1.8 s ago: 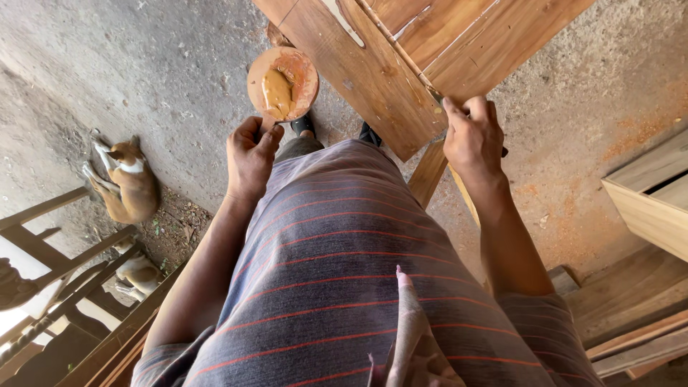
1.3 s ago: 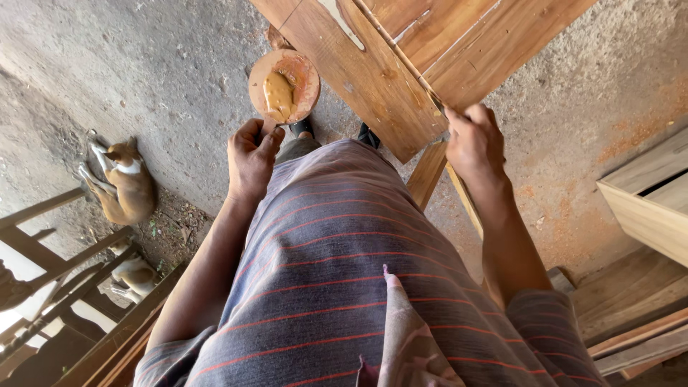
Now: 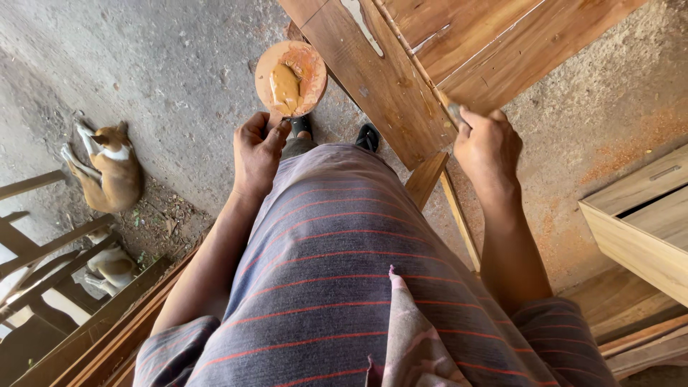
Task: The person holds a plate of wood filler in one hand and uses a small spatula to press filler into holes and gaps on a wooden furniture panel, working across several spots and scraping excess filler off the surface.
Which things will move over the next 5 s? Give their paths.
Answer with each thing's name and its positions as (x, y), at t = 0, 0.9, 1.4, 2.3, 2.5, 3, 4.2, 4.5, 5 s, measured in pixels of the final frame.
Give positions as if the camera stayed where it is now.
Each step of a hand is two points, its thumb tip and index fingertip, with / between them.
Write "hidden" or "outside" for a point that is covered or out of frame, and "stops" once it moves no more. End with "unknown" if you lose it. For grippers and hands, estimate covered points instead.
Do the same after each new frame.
round wooden filler plate with handle: (290, 81) (292, 76) (295, 78) (286, 63) (296, 67) (300, 74) (297, 12) (301, 23) (332, 44)
small spatula with dark handle: (457, 114) (461, 102) (431, 60) (460, 116) (455, 109) (453, 108) (468, 139) (477, 147) (457, 142)
left hand: (285, 124)/(285, 131) (288, 121)/(286, 130) (291, 120)/(289, 127) (283, 108)/(279, 119) (289, 112)/(288, 119) (293, 117)/(291, 126) (274, 54)/(267, 63) (277, 56)/(275, 70) (309, 79)/(310, 91)
right hand: (459, 126)/(460, 110) (462, 106)/(460, 100) (443, 73)/(443, 65) (462, 130)/(467, 110) (456, 122)/(461, 103) (458, 122)/(461, 103) (466, 145)/(469, 128) (479, 164)/(485, 140) (459, 160)/(462, 140)

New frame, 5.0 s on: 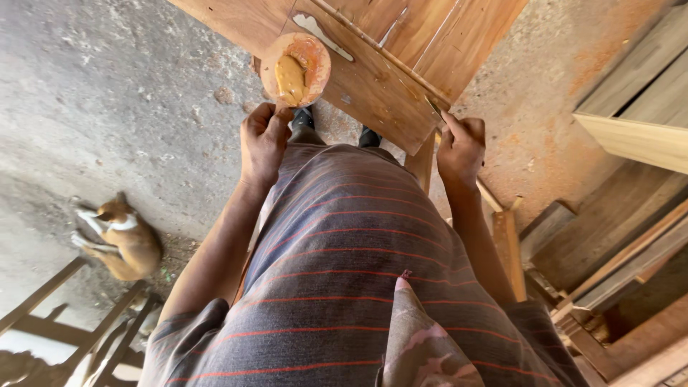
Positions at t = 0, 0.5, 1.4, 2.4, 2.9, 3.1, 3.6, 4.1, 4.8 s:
round wooden filler plate with handle: (296, 71) (305, 77) (310, 71) (319, 51) (350, 63) (351, 61) (283, 78) (301, 109) (305, 96)
small spatula with dark handle: (440, 113) (431, 114) (435, 133) (418, 134) (356, 92) (356, 97) (475, 65) (483, 12) (471, 20)
left hand: (286, 110)/(291, 120) (294, 117)/(298, 127) (287, 101)/(287, 114) (297, 95)/(301, 97) (322, 105)/(321, 97) (327, 105)/(324, 97) (288, 120)/(295, 125) (309, 150)/(316, 152) (307, 140)/(317, 140)
right hand: (447, 128)/(444, 110) (438, 132)/(435, 113) (430, 133)/(432, 118) (425, 142)/(421, 128) (376, 111)/(360, 90) (374, 116)/(359, 94) (483, 75)/(482, 63) (491, 20)/(482, 9) (471, 34)/(464, 21)

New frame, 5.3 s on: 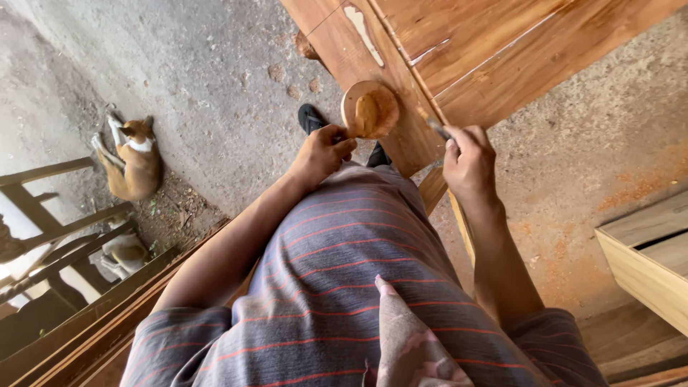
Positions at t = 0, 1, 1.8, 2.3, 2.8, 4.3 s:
round wooden filler plate with handle: (370, 111) (347, 98) (347, 100) (346, 100) (353, 102) (356, 100)
small spatula with dark handle: (443, 132) (482, 108) (472, 97) (485, 92) (483, 86) (536, 79)
left hand: (357, 136)/(355, 138) (331, 133)/(329, 133) (327, 135)/(327, 134) (328, 135)/(327, 135) (333, 137)/(332, 136) (332, 136)/(334, 135)
right hand: (451, 139)/(448, 125) (494, 121)/(488, 106) (484, 107)/(480, 91) (483, 110)/(477, 102) (482, 101)/(476, 93) (543, 85)/(539, 71)

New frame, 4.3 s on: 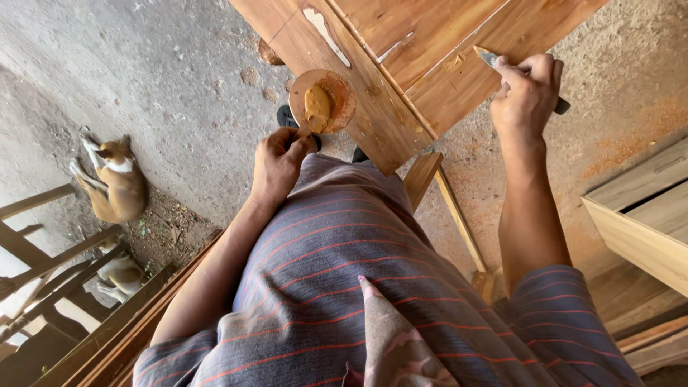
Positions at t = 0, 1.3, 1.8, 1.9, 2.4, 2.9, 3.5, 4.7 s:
round wooden filler plate with handle: (321, 102) (323, 105) (325, 104) (326, 107) (322, 105) (326, 106) (329, 94) (265, 57)
small spatula with dark handle: (497, 62) (451, 89) (465, 74) (438, 90) (464, 81) (484, 73) (462, 93) (320, 78)
left hand: (302, 141)/(305, 139) (303, 141)/(306, 140) (306, 142)/(306, 141) (305, 141)/(305, 140) (304, 141)/(305, 140) (307, 143)/(309, 140) (318, 124)/(317, 123) (298, 114)/(299, 108)
right hand: (504, 68)/(498, 54) (465, 99)/(463, 78) (465, 95)/(461, 77) (459, 100)/(453, 83) (474, 88)/(472, 89) (483, 91)/(481, 74) (465, 107)/(467, 94) (335, 101)/(328, 77)

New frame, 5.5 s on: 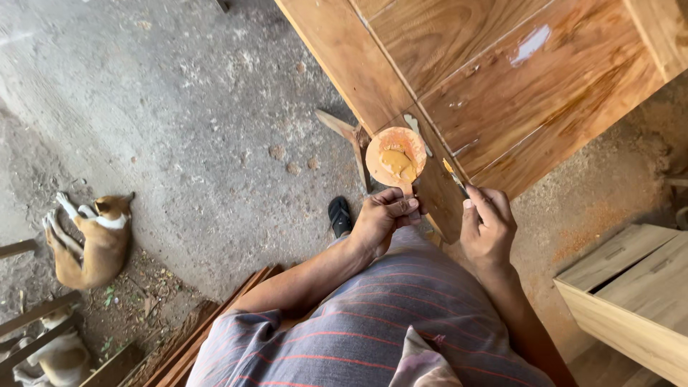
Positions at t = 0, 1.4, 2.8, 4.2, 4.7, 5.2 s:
round wooden filler plate with handle: (396, 158) (428, 187) (413, 180) (475, 178) (540, 184) (590, 198)
small spatula with dark handle: (461, 185) (478, 226) (518, 222) (564, 173) (605, 260) (624, 279)
left hand: (414, 202)/(416, 201) (430, 236)/(430, 234) (425, 215)/(426, 212) (485, 218)/(482, 210) (520, 193)/(516, 200) (565, 203)/(558, 210)
right hand: (470, 200)/(470, 184) (489, 243)/(487, 224) (525, 235)/(526, 223) (576, 185)/(575, 173) (601, 274)/(611, 266) (616, 291)/(630, 284)

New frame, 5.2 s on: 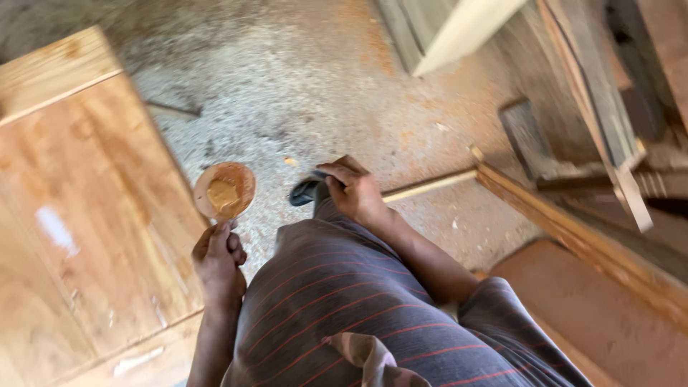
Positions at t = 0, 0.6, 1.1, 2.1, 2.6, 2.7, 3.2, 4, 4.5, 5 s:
round wooden filler plate with handle: (224, 191) (170, 328) (209, 332) (242, 353) (233, 355) (235, 354) (235, 353) (209, 368) (199, 367) (183, 376)
small spatula with dark handle: (315, 172) (219, 183) (200, 202) (188, 234) (191, 234) (188, 239) (186, 232) (210, 235) (212, 246) (218, 232)
left hand: (222, 225)/(233, 226) (199, 335)/(212, 332) (237, 332)/(244, 323) (268, 341)/(271, 334) (259, 344)/(264, 336) (260, 344)/(264, 336) (262, 343)/(266, 334) (236, 372)/(244, 365) (223, 380)/(232, 373) outside/(219, 380)
right hand: (331, 178)/(321, 168) (229, 180)/(218, 181) (206, 191)/(196, 196) (182, 220)/(184, 229) (188, 222)/(189, 233) (185, 225)/(185, 236) (185, 216)/(184, 229) (225, 231)/(206, 237) (223, 238)/(210, 243) (233, 230)/(218, 239)

